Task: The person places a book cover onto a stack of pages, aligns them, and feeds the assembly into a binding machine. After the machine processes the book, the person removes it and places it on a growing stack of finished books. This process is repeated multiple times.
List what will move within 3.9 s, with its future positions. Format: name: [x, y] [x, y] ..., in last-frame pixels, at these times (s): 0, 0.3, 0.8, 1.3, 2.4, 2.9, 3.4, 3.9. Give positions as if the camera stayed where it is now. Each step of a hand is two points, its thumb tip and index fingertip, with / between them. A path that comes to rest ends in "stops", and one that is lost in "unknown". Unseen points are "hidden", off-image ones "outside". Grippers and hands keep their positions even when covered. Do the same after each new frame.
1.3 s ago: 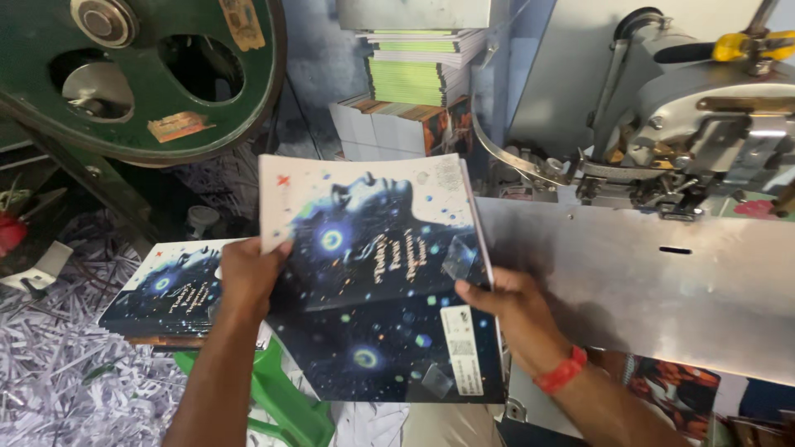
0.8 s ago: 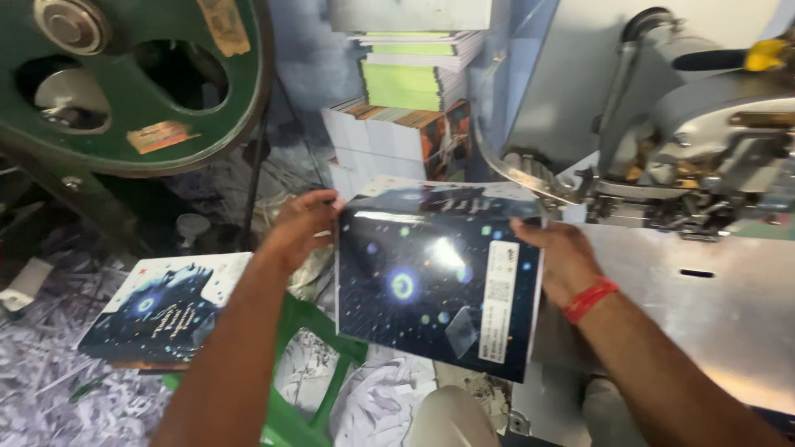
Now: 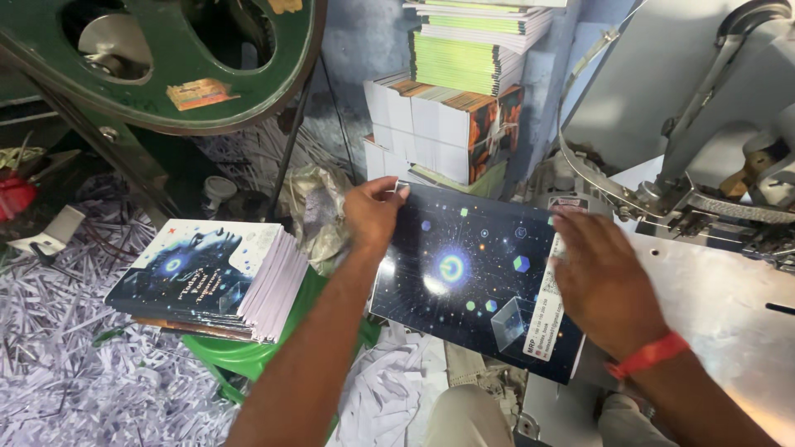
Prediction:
unbound notebook bundle with dark blue space-print cover: [478, 276] [480, 277] [484, 281] [497, 283] [507, 286] stops
left hand: [406, 190]/[395, 179] [409, 193]/[394, 179] [406, 195]/[397, 180] [535, 208]/[529, 200] [540, 210]/[530, 205] stops
right hand: [563, 260]/[570, 223] [539, 254]/[558, 208] [540, 254]/[561, 211] [550, 254]/[577, 209] [582, 262]/[609, 216] [673, 285]/[702, 242] outside [726, 326]/[737, 279]

